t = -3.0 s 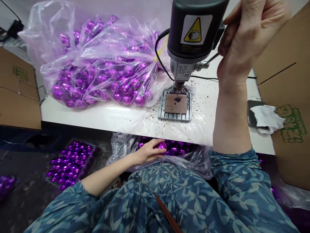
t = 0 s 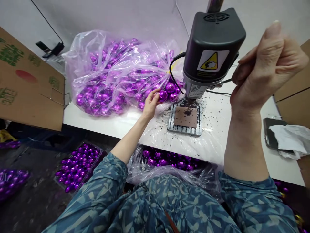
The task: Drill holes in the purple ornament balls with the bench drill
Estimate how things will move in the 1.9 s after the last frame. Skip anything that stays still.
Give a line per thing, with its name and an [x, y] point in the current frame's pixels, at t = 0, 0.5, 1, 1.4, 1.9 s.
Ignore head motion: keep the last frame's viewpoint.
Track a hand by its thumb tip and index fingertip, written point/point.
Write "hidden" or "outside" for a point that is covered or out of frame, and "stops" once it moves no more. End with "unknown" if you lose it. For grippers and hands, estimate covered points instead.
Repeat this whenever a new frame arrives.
drill feed lever: [232, 80] [233, 83] [233, 84] [232, 85] [227, 91]
purple ornament ball: [163, 96] [178, 110] [183, 112] [186, 114] [187, 114]
left hand: [159, 93]/[162, 89] [178, 107]/[177, 107] [183, 112]/[182, 106] [186, 119]/[185, 109] [188, 119]/[185, 109]
right hand: [300, 23]/[235, 64] [278, 35]/[241, 63] [278, 45]/[245, 61] [270, 49]/[241, 64] [256, 75]/[229, 76]

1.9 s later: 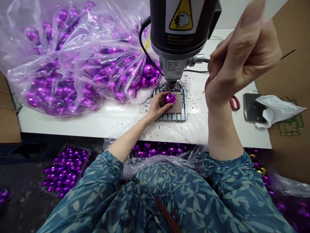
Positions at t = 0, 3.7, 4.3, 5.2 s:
drill feed lever: [209, 61] [216, 46] [213, 49] [212, 55]
purple ornament ball: hidden [150, 69] [164, 93] [171, 99]
left hand: [172, 104]/[169, 93] [155, 71]/[150, 64] [163, 91]/[162, 89] [172, 104]/[169, 93]

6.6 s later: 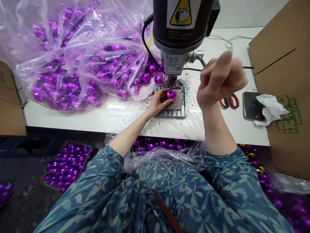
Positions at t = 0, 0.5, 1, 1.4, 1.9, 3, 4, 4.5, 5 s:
drill feed lever: [203, 63] [207, 56] [209, 50] [207, 51] [207, 51] [209, 55] [209, 55] [204, 62] [202, 64]
purple ornament ball: [171, 95] [154, 141] hidden hidden hidden hidden hidden hidden hidden
purple ornament ball: [159, 79] [159, 79] [159, 79] [160, 79] [153, 90] [166, 94] [171, 97] stops
left hand: [173, 101]/[169, 91] [158, 147]/[157, 138] [151, 136]/[151, 138] [161, 85]/[164, 75] [150, 88]/[153, 80] [169, 98]/[165, 88] [172, 104]/[168, 91] stops

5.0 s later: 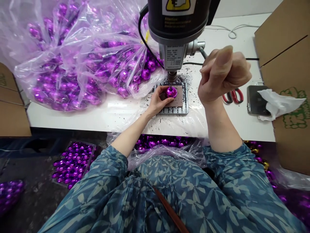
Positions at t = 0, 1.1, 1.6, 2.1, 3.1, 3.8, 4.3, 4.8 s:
drill feed lever: [204, 55] hidden hidden [204, 25] [206, 34] [216, 28] [212, 32] [212, 34]
purple ornament ball: hidden hidden hidden hidden hidden [150, 66] [159, 91] [161, 91]
left hand: [174, 100]/[169, 88] [156, 148]/[157, 140] [159, 147]/[159, 134] [160, 143]/[162, 134] [145, 108]/[152, 103] [151, 68]/[149, 62] [158, 88]/[157, 84] unknown

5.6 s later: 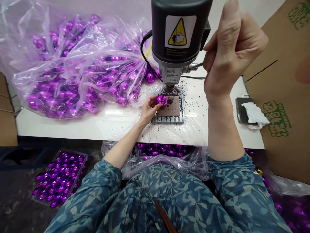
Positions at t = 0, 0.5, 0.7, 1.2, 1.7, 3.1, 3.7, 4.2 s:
drill feed lever: [203, 64] [205, 56] [205, 57] [201, 71] [198, 74] [202, 64] [205, 61] [203, 64]
purple ornament ball: [162, 101] [170, 102] [169, 103] [169, 102] [169, 102] hidden hidden hidden
purple ornament ball: [150, 76] [150, 76] [150, 76] [150, 76] [150, 76] [150, 76] [152, 76] [146, 99]
left hand: [163, 103]/[158, 96] [170, 108]/[167, 97] [172, 109]/[168, 98] [172, 109]/[167, 98] [171, 110]/[168, 98] [148, 158]/[156, 158] [156, 83]/[154, 75] [142, 93]/[149, 95]
right hand: [239, 0]/[207, 52] outside/[207, 24] outside/[208, 30] [230, 44]/[200, 53] [217, 73]/[203, 88] [232, 8]/[211, 41] outside/[207, 53] outside/[210, 52]

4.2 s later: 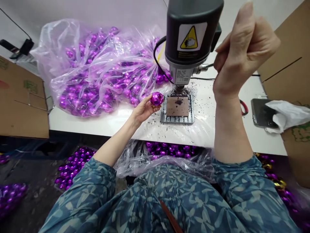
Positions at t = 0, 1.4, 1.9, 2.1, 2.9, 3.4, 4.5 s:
drill feed lever: [214, 65] [217, 69] [212, 72] [211, 74] [208, 75] [210, 73] [214, 61]
purple ornament ball: [157, 99] [180, 105] [179, 104] [179, 104] [179, 103] [179, 103] [170, 107]
left hand: [153, 94]/[159, 96] [181, 110]/[176, 98] [180, 110]/[176, 97] [180, 111]/[176, 97] [181, 110]/[176, 99] [181, 110]/[176, 99] [175, 112]/[167, 102]
right hand: [253, 5]/[221, 54] [251, 18]/[210, 51] [230, 61]/[209, 54] [225, 66]/[205, 68] [218, 85]/[206, 96] [230, 62]/[214, 84] outside/[216, 38]

